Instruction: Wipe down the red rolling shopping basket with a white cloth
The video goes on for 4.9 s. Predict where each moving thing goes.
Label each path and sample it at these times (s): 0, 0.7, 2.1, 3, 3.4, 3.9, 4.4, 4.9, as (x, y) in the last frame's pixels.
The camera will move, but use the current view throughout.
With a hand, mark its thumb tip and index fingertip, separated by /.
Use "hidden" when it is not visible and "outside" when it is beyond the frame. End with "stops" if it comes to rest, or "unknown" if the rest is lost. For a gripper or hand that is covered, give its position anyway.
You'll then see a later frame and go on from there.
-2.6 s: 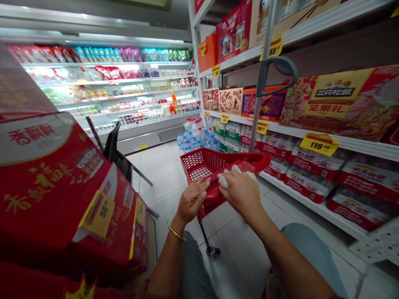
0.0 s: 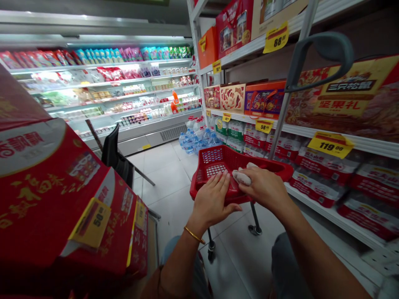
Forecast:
white cloth: (243, 176) (260, 171) (267, 170) (258, 176) (265, 171) (239, 177) (251, 173) (257, 167)
left hand: (244, 209)/(230, 176) (246, 207)/(235, 178) (240, 203)/(236, 180) (232, 199)/(238, 187) stops
right hand: (240, 181)/(237, 176) (258, 175)/(254, 167) (262, 173)/(260, 166) (253, 180)/(249, 170) (260, 175)/(256, 166) (233, 182)/(230, 174) (246, 178)/(242, 170) (252, 171)/(249, 164)

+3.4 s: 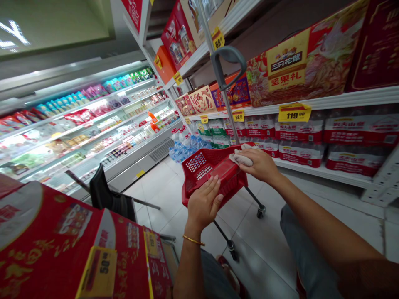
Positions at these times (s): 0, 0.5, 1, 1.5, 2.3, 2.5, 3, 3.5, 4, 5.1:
red rolling shopping basket: (215, 168) (210, 166) (212, 168) (210, 169) (206, 170) (206, 171) (207, 171) (206, 170) (210, 169) (205, 170)
white cloth: (243, 158) (221, 172) (231, 165) (235, 158) (226, 166) (231, 162) (238, 158) (225, 183) (237, 173) (215, 173)
right hand: (239, 163)/(234, 156) (217, 179)/(213, 172) (228, 171)/(223, 165) (231, 163)/(228, 157) (225, 172)/(219, 166) (230, 167)/(224, 161) (236, 163)/(230, 158) (221, 194)/(216, 183) (234, 181)/(230, 172) (212, 179)/(212, 175)

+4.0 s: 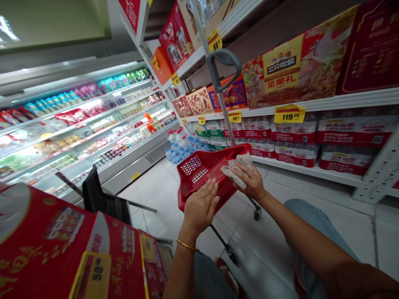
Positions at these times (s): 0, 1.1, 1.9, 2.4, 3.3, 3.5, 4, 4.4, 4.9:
white cloth: (236, 173) (214, 173) (228, 155) (226, 160) (225, 168) (227, 172) (235, 176) (239, 170) (242, 168)
left hand: (217, 197)/(220, 184) (215, 200)/(219, 187) (214, 202)/(217, 187) (204, 198)/(208, 182) (211, 186)/(209, 170) (227, 182)/(214, 162) (237, 193)/(220, 167) (236, 192)/(221, 169) (232, 197)/(219, 173)
right hand: (232, 181)/(228, 171) (211, 179)/(211, 174) (226, 160)/(230, 159) (224, 163)/(228, 163) (222, 173)/(225, 170) (222, 179)/(221, 169) (230, 186)/(228, 171) (238, 174)/(234, 164) (241, 171)/(237, 162)

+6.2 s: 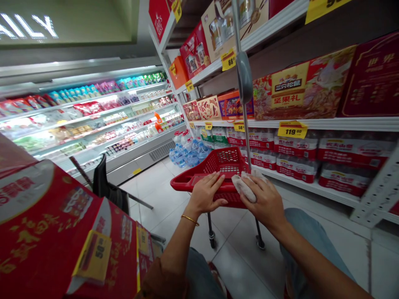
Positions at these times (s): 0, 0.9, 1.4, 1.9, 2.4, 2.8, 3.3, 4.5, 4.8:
red rolling shopping basket: (221, 172) (216, 168) (214, 168) (213, 167) (209, 169) (208, 170) (210, 170) (208, 168) (208, 166)
white cloth: (245, 188) (234, 184) (250, 179) (229, 180) (242, 177) (244, 176) (231, 183) (233, 182) (241, 181)
right hand: (243, 190)/(241, 179) (233, 189)/(230, 178) (247, 182)/(244, 172) (226, 184)/(226, 174) (241, 181)/(236, 170) (241, 178)/(238, 168) (229, 186)/(226, 176) (231, 185)/(227, 175) (240, 184)/(232, 173)

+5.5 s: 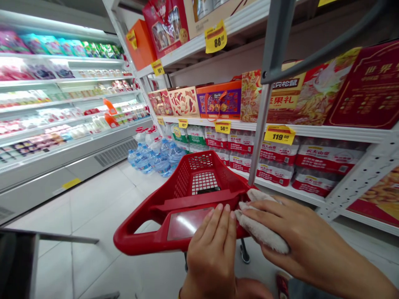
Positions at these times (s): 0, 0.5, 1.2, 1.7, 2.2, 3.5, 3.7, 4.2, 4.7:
red rolling shopping basket: (196, 193) (199, 194) (249, 214) (316, 225) (373, 235) outside outside outside outside
white cloth: (262, 228) (265, 224) (362, 261) outside outside hidden hidden hidden hidden
left hand: (276, 298)/(236, 217) outside/(243, 214) outside/(325, 245) outside/(392, 273) unknown
right hand: (264, 234)/(240, 215) (265, 230)/(243, 214) (364, 273)/(327, 252) outside/(398, 281) outside unknown

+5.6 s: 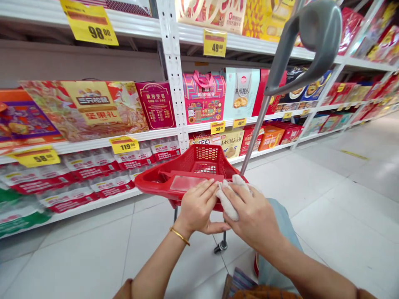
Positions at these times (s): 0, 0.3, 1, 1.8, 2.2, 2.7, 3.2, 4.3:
red rolling shopping basket: (196, 170) (197, 166) (200, 162) (201, 162) (207, 159) (208, 155) (209, 154) (207, 157)
white cloth: (229, 199) (228, 196) (241, 198) (232, 192) (246, 184) (233, 177) (246, 176) (245, 175)
left hand: (232, 229)/(224, 189) (224, 222)/(223, 184) (218, 214)/(221, 180) (217, 212)/(222, 176) (231, 202)/(232, 171) (233, 195)/(230, 170) (233, 189)/(230, 165) (229, 188)/(228, 166)
right hand: (227, 204)/(221, 187) (224, 201)/(221, 186) (241, 202)/(236, 186) (228, 198)/(227, 180) (245, 188)/(240, 173) (227, 184)/(227, 168) (243, 179)/(240, 167) (243, 181)/(239, 167)

